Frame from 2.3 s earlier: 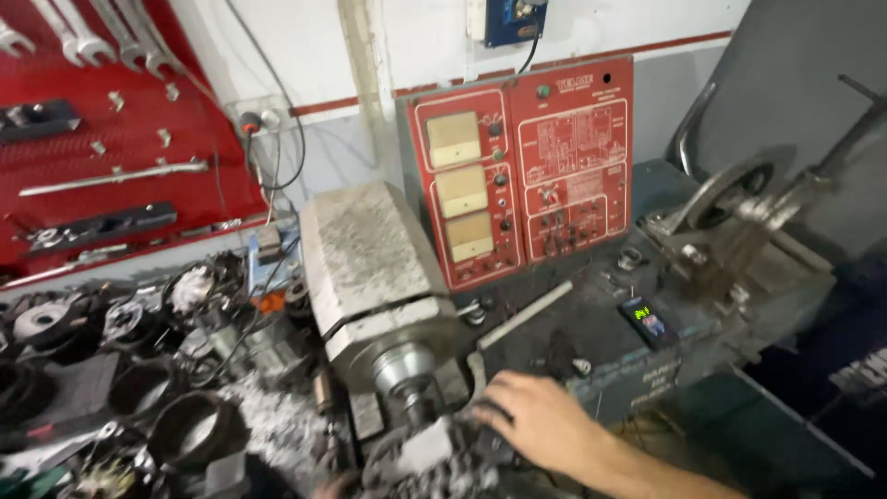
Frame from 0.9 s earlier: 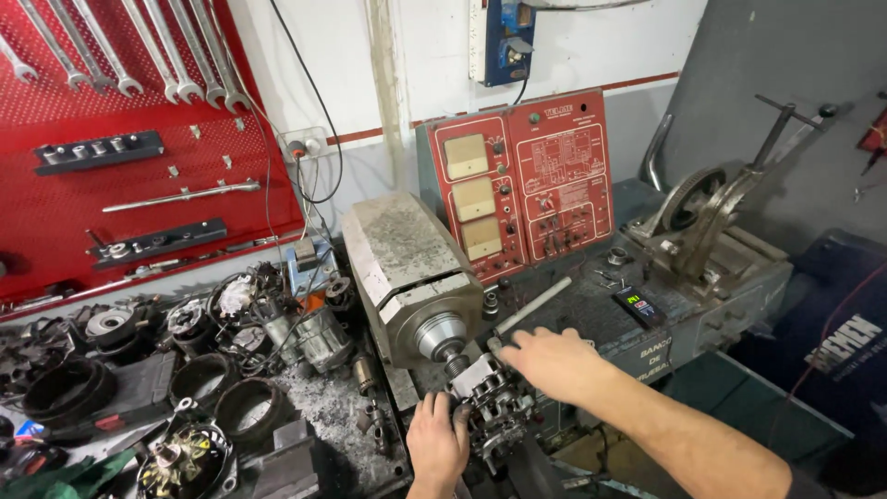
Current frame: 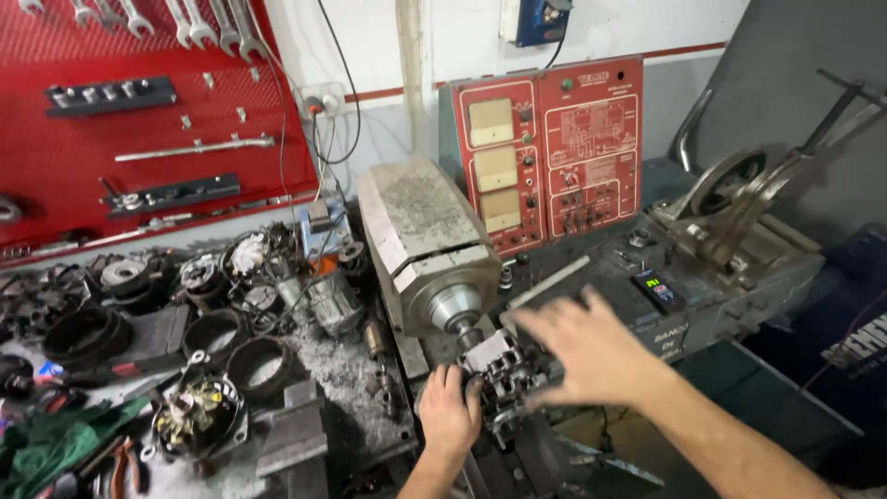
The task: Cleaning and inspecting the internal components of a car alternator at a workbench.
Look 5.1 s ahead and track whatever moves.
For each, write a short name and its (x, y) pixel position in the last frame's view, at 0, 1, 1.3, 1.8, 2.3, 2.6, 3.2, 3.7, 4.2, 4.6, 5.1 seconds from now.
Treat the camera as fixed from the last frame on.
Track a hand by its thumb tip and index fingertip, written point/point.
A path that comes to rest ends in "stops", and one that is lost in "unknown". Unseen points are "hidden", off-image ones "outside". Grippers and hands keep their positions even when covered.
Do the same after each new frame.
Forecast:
right hand: (530, 401)/(523, 296) (536, 383)/(523, 301) (530, 386)/(519, 310) (559, 356)/(546, 329) (517, 365)/(526, 307) (520, 367)/(527, 310) (526, 362)/(532, 304) (520, 369)/(529, 313) (526, 365)/(535, 313) (531, 359)/(545, 323) (532, 366)/(545, 331)

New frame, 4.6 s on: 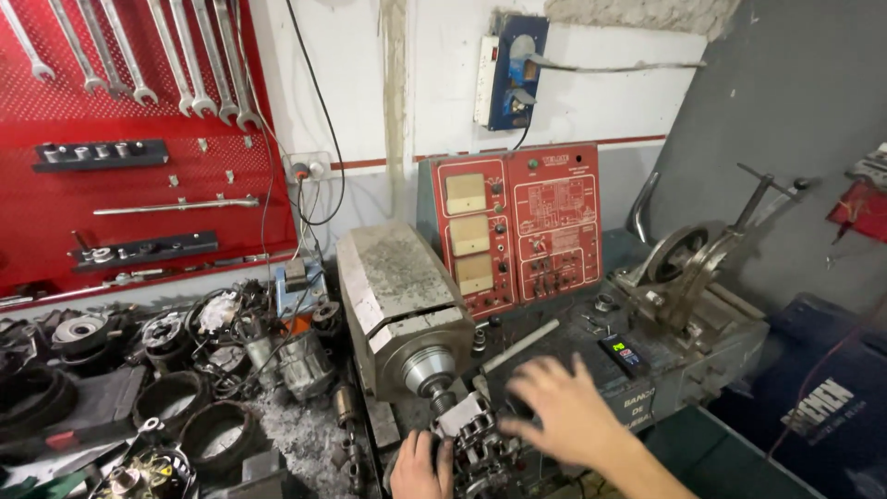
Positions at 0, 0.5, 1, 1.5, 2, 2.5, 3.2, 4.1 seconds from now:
right hand: (503, 429)/(516, 392) (504, 436)/(516, 400) (503, 438)/(519, 398) (499, 441)/(513, 396) (498, 448)/(511, 409) (512, 476)/(516, 404) (514, 473)/(513, 390) (529, 470)/(503, 384)

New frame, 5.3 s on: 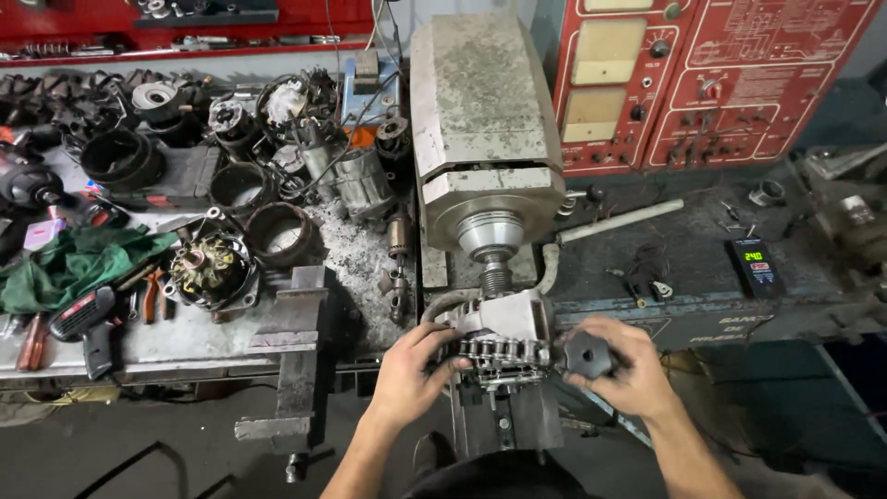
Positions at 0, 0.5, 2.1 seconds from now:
silver car alternator: (502, 333) (502, 333) (523, 328)
chain clamp with black star knob: (557, 353) (547, 383) (529, 408)
left hand: (466, 365)/(458, 334) (458, 390)/(447, 357) (494, 350)/(477, 296)
right hand: (569, 384)/(578, 337) (562, 422)/(579, 377) (558, 370)/(538, 297)

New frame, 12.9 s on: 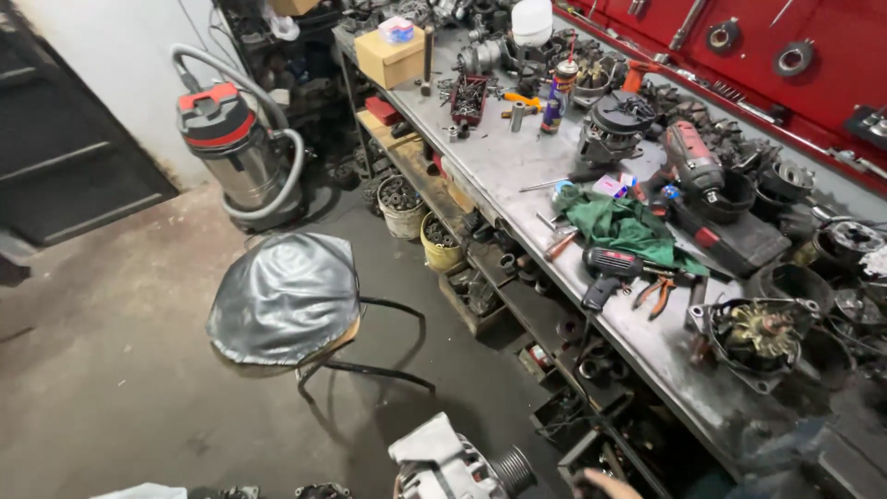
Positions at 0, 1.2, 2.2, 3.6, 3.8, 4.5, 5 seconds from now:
silver car alternator: hidden (505, 170) (517, 141) stops
purple spray can with red straw: (557, 97) (557, 97) (557, 97) (557, 97) (557, 97) (567, 84) (582, 67)
right hand: (593, 467)/(579, 461) (578, 152)/(552, 150) (584, 196)/(584, 210) (638, 248)/(637, 248) (607, 214)/(607, 216) (560, 72)/(586, 67) (613, 48)/(636, 3)

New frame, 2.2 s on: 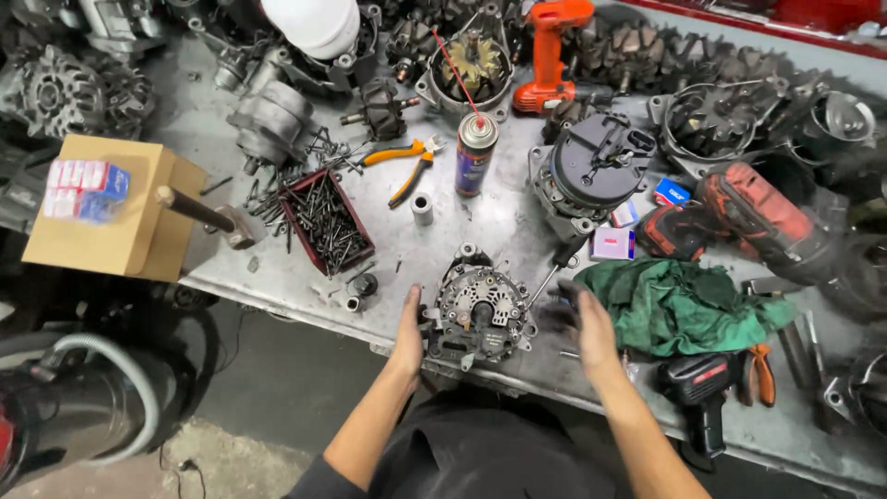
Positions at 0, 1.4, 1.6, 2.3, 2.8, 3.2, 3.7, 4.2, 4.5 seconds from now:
purple spray can with red straw: (474, 157) (474, 157) (474, 157) (463, 147) (603, 295) (697, 447) (660, 451) (643, 422) (594, 365)
left hand: (416, 283)/(415, 292) (431, 278)/(436, 270) (419, 285)/(423, 279) (370, 382)/(378, 374) (456, 386)/(422, 306) (469, 362)/(436, 275) (484, 357)/(443, 282) stops
right hand: (584, 292)/(577, 286) (719, 369)/(708, 357) (657, 343)/(648, 333) (446, 143)/(481, 114) (660, 263)/(713, 204) (654, 424)/(700, 348) (613, 442)/(622, 370) (592, 411)/(595, 335) (553, 373)/(542, 297)

